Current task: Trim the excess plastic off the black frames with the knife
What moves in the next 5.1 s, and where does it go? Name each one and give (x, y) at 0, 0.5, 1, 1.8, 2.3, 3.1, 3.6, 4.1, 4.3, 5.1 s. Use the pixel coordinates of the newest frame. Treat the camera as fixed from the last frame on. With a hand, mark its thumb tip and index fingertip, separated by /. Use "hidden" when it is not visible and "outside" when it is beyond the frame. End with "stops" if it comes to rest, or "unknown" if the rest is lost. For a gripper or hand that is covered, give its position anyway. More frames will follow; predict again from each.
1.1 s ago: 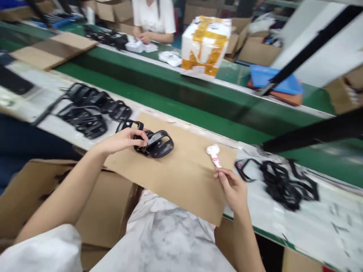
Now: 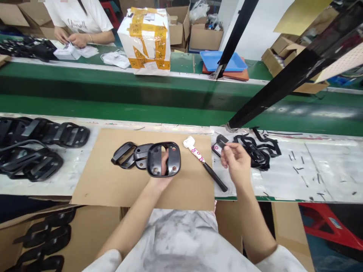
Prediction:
black plastic frame with handle: (164, 159) (176, 162) (182, 168) (190, 169) (194, 171) (196, 157) (190, 158) (183, 145) stops
hammer with white-taped head: (203, 162) (203, 162) (203, 162) (203, 162) (203, 162) (203, 162) (203, 162) (207, 159) (209, 167) (200, 171)
black U-shaped plastic strip: (222, 141) (172, 164) (173, 166) (176, 170) (180, 172) (183, 157) (178, 156) hidden hidden hidden
left hand: (171, 148)/(172, 155) (170, 152)/(171, 154) (171, 151)/(179, 159) (177, 157)/(178, 165) (180, 159)/(183, 166) (182, 162)/(185, 171) (176, 146)/(182, 154) (180, 137)/(174, 148) stops
right hand: (225, 146)/(224, 147) (188, 178)/(177, 173) (193, 175)/(189, 164) (187, 178)/(190, 151) (192, 180)/(192, 154) (193, 161)/(199, 140) (185, 166)/(191, 140) (207, 163)/(205, 162) (209, 166)/(205, 167) (201, 172)/(202, 181)

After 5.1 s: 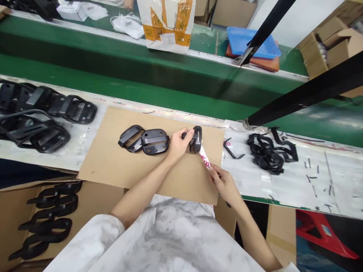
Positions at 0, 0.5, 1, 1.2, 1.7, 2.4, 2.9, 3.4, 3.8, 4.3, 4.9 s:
black plastic frame with handle: (195, 140) (195, 148) (202, 146) (197, 136) (196, 135) (197, 138) (216, 183) (214, 178) (213, 180) (206, 178) (205, 168)
hammer with white-taped head: (210, 167) (222, 158) (223, 150) (221, 159) (209, 159) (218, 156) (211, 151) stops
black U-shaped plastic strip: hidden hidden hidden hidden hidden hidden hidden (194, 169) (196, 167) (201, 158) (204, 150)
left hand: (193, 129)/(185, 140) (189, 121)/(188, 137) (198, 143)/(190, 153) (194, 128)/(188, 140) (192, 127)/(189, 138) (189, 124)/(182, 139) (211, 193)/(199, 187) (201, 178)/(202, 161) (194, 176)/(197, 178) (202, 163)/(197, 166) (205, 154)/(199, 161)
right hand: (211, 168)/(210, 177) (208, 167)/(210, 161) (220, 150)/(215, 149) (221, 159)/(216, 160) (211, 160)/(205, 159) (216, 161)/(214, 156) (207, 162)/(201, 153) (207, 158)/(205, 147) (207, 158)/(204, 152) (207, 160)/(206, 152) (208, 154)/(204, 146)

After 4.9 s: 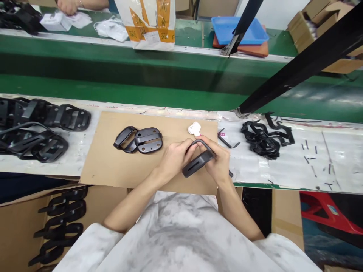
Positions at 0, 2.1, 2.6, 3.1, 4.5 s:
black plastic frame with handle: (198, 159) (21, 147) hidden hidden hidden
black plastic frame with handle: (126, 139) (126, 139) (114, 128) (151, 155) (195, 159)
black U-shaped plastic strip: (225, 141) (225, 141) (225, 141) (228, 139) (184, 154)
left hand: (196, 146)/(192, 153) (28, 153)/(27, 147) (111, 121)/(112, 114) (141, 120)/(141, 118) (189, 148)/(191, 150)
right hand: (199, 145)/(195, 138) (203, 155)/(203, 154) (211, 153)/(207, 152) (232, 145)/(230, 144) (191, 164)/(202, 137)

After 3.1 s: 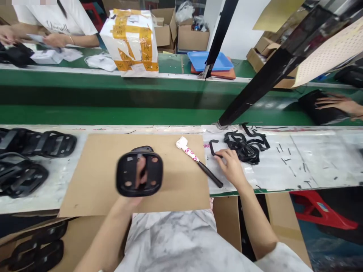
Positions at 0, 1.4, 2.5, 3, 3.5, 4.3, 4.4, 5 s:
black plastic frame with handle: (140, 174) (183, 172) (184, 172) (186, 174) (195, 166) (195, 162) (194, 163) (190, 168)
black U-shaped plastic strip: (213, 150) (172, 169) (172, 173) (174, 176) (182, 165) (178, 159) (178, 159) (174, 165)
left hand: (128, 141)/(129, 139) (177, 163)/(179, 164) (175, 160)/(177, 165) (175, 159)/(177, 169) (180, 164)/(187, 168) (179, 169)/(181, 161) (179, 168)/(181, 159) (174, 164)/(175, 175)
right hand: (217, 155)/(215, 154) (180, 178)/(188, 151) (179, 180)/(185, 155) (184, 181)/(184, 155) (192, 171)/(193, 147) (194, 168)/(202, 144) (190, 169)/(203, 145) (191, 179)/(193, 146)

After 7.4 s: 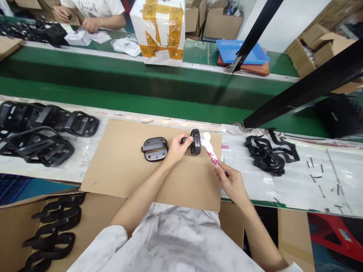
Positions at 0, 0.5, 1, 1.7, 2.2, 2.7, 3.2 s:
black plastic frame with handle: (194, 142) (199, 151) (203, 158) (194, 142) (194, 143) (199, 140) (201, 149)
hammer with white-taped head: (215, 161) (229, 159) (218, 160) (208, 164) (208, 167) (216, 162) (240, 193)
black U-shaped plastic strip: hidden hidden hidden hidden hidden (183, 143) (185, 152)
left hand: (193, 136)/(184, 144) (189, 134)/(182, 146) (194, 149)/(195, 146) (194, 138)/(185, 147) (193, 137)/(184, 147) (180, 126)/(181, 140) (186, 135)/(184, 150)
right hand: (212, 165)/(207, 163) (213, 171)/(220, 166) (206, 162)/(210, 165) (209, 166)/(204, 168) (211, 166)/(206, 161) (215, 163)/(212, 157) (205, 172)/(211, 143)

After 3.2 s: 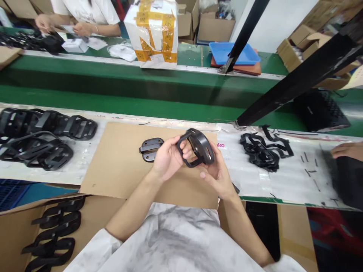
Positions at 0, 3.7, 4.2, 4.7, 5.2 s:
black plastic frame with handle: hidden hidden (181, 156) (187, 151) (185, 155)
black U-shaped plastic strip: hidden (246, 138) (231, 143) (194, 145) (181, 155)
right hand: (201, 169)/(206, 142) (245, 139)/(248, 144) (243, 141)/(243, 146) (204, 164)/(199, 159) (195, 171)/(185, 167)

